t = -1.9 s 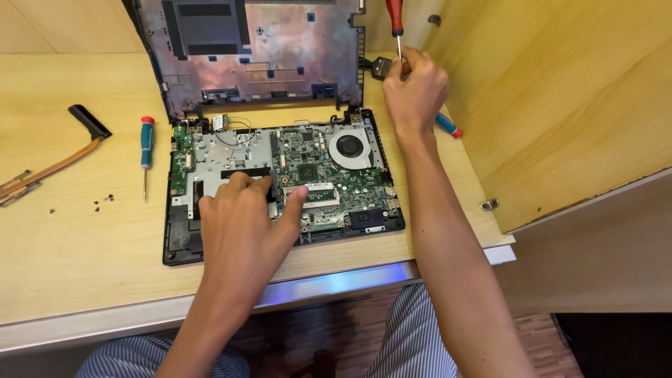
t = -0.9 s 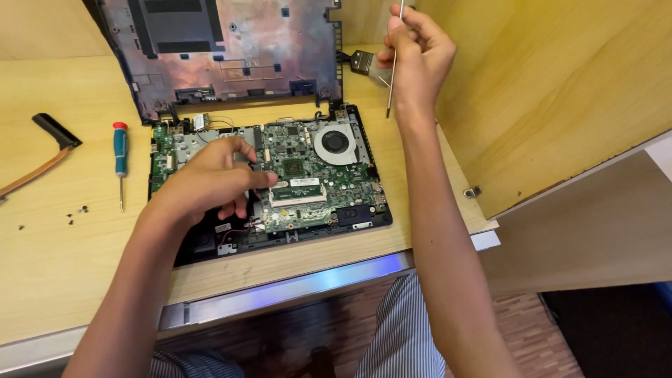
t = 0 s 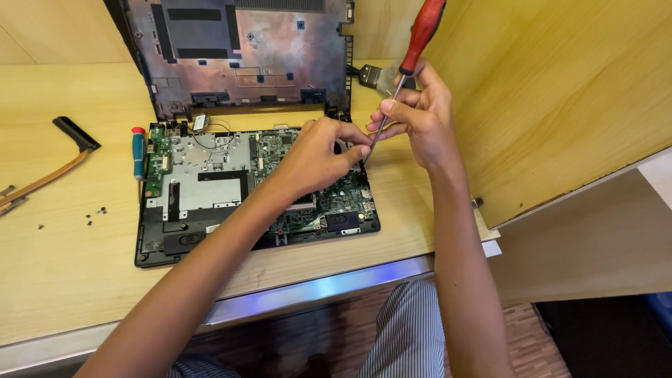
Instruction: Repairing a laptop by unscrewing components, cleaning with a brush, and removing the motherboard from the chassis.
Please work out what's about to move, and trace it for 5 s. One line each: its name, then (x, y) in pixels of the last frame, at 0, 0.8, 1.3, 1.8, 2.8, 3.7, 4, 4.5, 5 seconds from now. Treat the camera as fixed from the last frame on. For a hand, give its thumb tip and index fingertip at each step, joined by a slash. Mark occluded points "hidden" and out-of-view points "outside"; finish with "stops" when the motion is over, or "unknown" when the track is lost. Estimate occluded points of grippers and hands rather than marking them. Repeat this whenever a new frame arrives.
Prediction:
long red-handled screwdriver: (405, 73) (405, 63) (404, 60) (427, 51) hidden (427, 65) (412, 65) (432, 59) (492, 55)
left hand: (365, 149)/(373, 147) (368, 160)/(370, 156) (367, 161)/(368, 160) (378, 144)/(387, 140) (392, 157)/(366, 149) (375, 160)/(382, 151) (372, 162)/(368, 154) (358, 153)/(372, 133) (325, 130)/(337, 118)
right hand: (380, 103)/(390, 72) (377, 105)/(394, 83) (404, 83)/(403, 65) (399, 95)/(380, 88) (395, 100)/(391, 75) (362, 130)/(362, 89) (365, 124)/(364, 105) (381, 105)/(382, 79) (418, 76)/(416, 59)

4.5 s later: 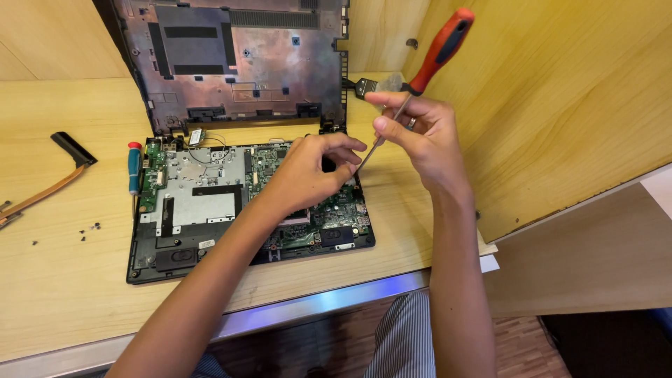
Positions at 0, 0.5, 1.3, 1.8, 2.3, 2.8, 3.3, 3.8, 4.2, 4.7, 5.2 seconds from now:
long red-handled screwdriver: (412, 92) (476, 84) (358, 135) (367, 142) stops
green laptop motherboard: (269, 173) (269, 173) (269, 173) (269, 173) (283, 204) (254, 140) (204, 128) (214, 128) (207, 128) (212, 134) (224, 143)
black-handled dusting brush: (365, 88) (365, 88) (365, 88) (365, 88) (365, 88) (365, 88) (365, 88) (363, 86) (412, 53) (293, 116) (286, 148)
left hand: (353, 168)/(366, 149) (318, 147)/(331, 134) (28, 258)/(30, 237) (184, 248)/(177, 225) (259, 201)/(237, 193) (223, 125)/(228, 114) (196, 119)/(184, 112) (205, 124)/(200, 120) (195, 121)/(212, 119) (206, 125)/(216, 140) (212, 130)/(226, 148)
right hand: (375, 121)/(376, 95) (412, 93)/(410, 76) (398, 141)/(384, 129) (397, 145)/(392, 142) (358, 140)/(371, 120) (410, 128)/(420, 115) (409, 114)/(411, 99) (361, 104)/(352, 64) (402, 55)/(419, 46) (277, 106)/(297, 115) (268, 124)/(268, 122)

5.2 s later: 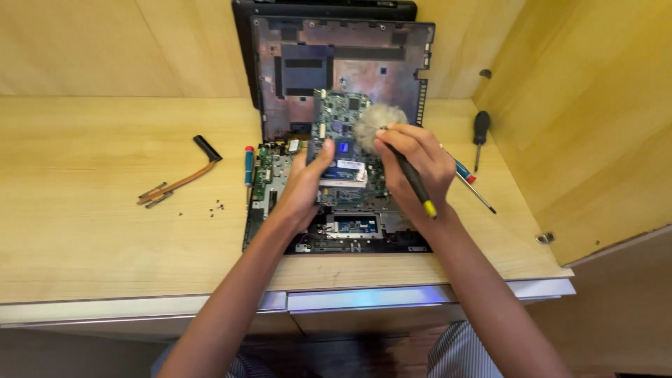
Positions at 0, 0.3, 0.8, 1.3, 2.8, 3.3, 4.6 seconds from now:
green laptop motherboard: (345, 149) (331, 138) (332, 136) (309, 120) (319, 135) (336, 147) (324, 136)
black-handled dusting brush: (397, 155) (348, 208) (342, 222) (379, 171) (417, 154) (395, 166) (409, 157)
left hand: (325, 141)/(328, 157) (313, 132)/(327, 150) (299, 131)/(300, 147) (308, 129)/(300, 140) (312, 135)/(291, 143) (325, 153)/(315, 164) (305, 133)/(294, 143)
right hand: (376, 138)/(377, 136) (331, 195)/(322, 196) (316, 216)/(315, 215) (360, 157)/(357, 156) (400, 147)/(401, 138) (380, 162)/(382, 152) (390, 147)/(390, 136)

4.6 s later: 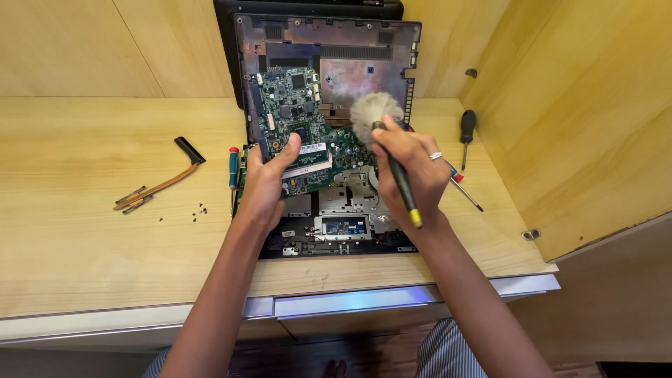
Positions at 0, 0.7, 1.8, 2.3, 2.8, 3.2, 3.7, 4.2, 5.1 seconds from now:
green laptop motherboard: (307, 134) (319, 143) (299, 132) (309, 140) (306, 131) (290, 124) (288, 129) (300, 131) (302, 134)
black-handled dusting brush: (390, 153) (353, 179) (365, 167) (373, 160) (335, 206) (336, 196) (365, 168) (405, 135) (312, 229)
left hand: (286, 131)/(276, 141) (302, 141)/(323, 145) (263, 111)/(311, 114) (275, 120)/(272, 148) (277, 130)/(281, 144) (272, 131)/(277, 133) (275, 108)/(268, 118) (267, 126)/(267, 134) (288, 131)/(278, 141)
right hand: (371, 144)/(370, 133) (331, 172)/(328, 157) (349, 163)/(346, 145) (356, 157)/(355, 140) (315, 196)/(305, 186) (315, 189)/(308, 179) (348, 158)/(344, 148) (390, 128)/(389, 115) (293, 218)/(280, 214)

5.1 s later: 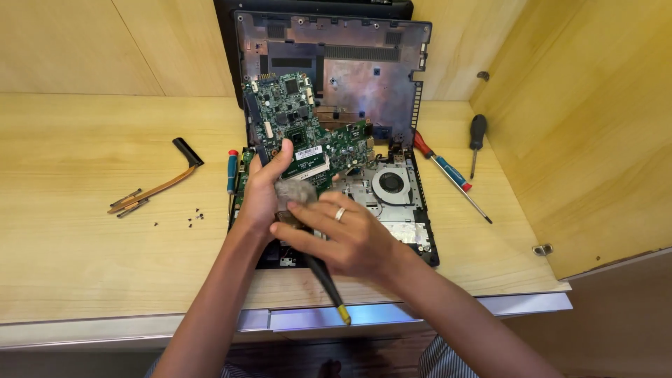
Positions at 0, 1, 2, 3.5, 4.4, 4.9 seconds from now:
green laptop motherboard: (301, 140) (344, 186) (304, 158) (296, 143) (277, 145) (303, 145)
black-handled dusting brush: (309, 244) (445, 155) (363, 187) (337, 218) (389, 177) (377, 214)
left hand: (285, 138)/(277, 146) (299, 158)/(346, 169) (266, 131)/(274, 142) (275, 137)/(307, 142) (290, 152)/(290, 124) (331, 172)/(328, 178)
right hand: (288, 232)/(275, 227) (423, 153)/(440, 137) (346, 189)/(340, 189) (321, 224)/(319, 230) (376, 173)/(375, 186) (381, 240)/(364, 225)

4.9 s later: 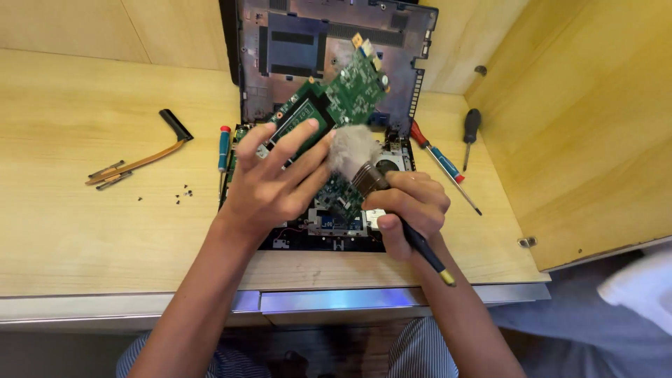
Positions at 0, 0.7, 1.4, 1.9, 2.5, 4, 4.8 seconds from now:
green laptop motherboard: (326, 110) (213, 79) (24, 128) (18, 132) (46, 143) stops
black-handled dusting brush: (382, 195) (340, 222) (383, 158) (401, 148) (406, 144) (391, 161) (482, 101)
small wireless card with wires: (280, 134) (280, 134) (280, 134) (280, 134) hidden (301, 174) (305, 174)
left hand: (336, 150)/(333, 156) (210, 75)/(214, 57) outside/(20, 114) (131, 159)/(133, 119) (308, 161)/(293, 154) (267, 142)/(281, 144) (290, 142)/(286, 148)
right hand: (388, 219)/(365, 207) (316, 254)/(339, 231) (375, 159)/(367, 153) (382, 141)/(390, 142) (390, 140)/(396, 142) (372, 156)/(377, 162) (479, 105)/(486, 98)

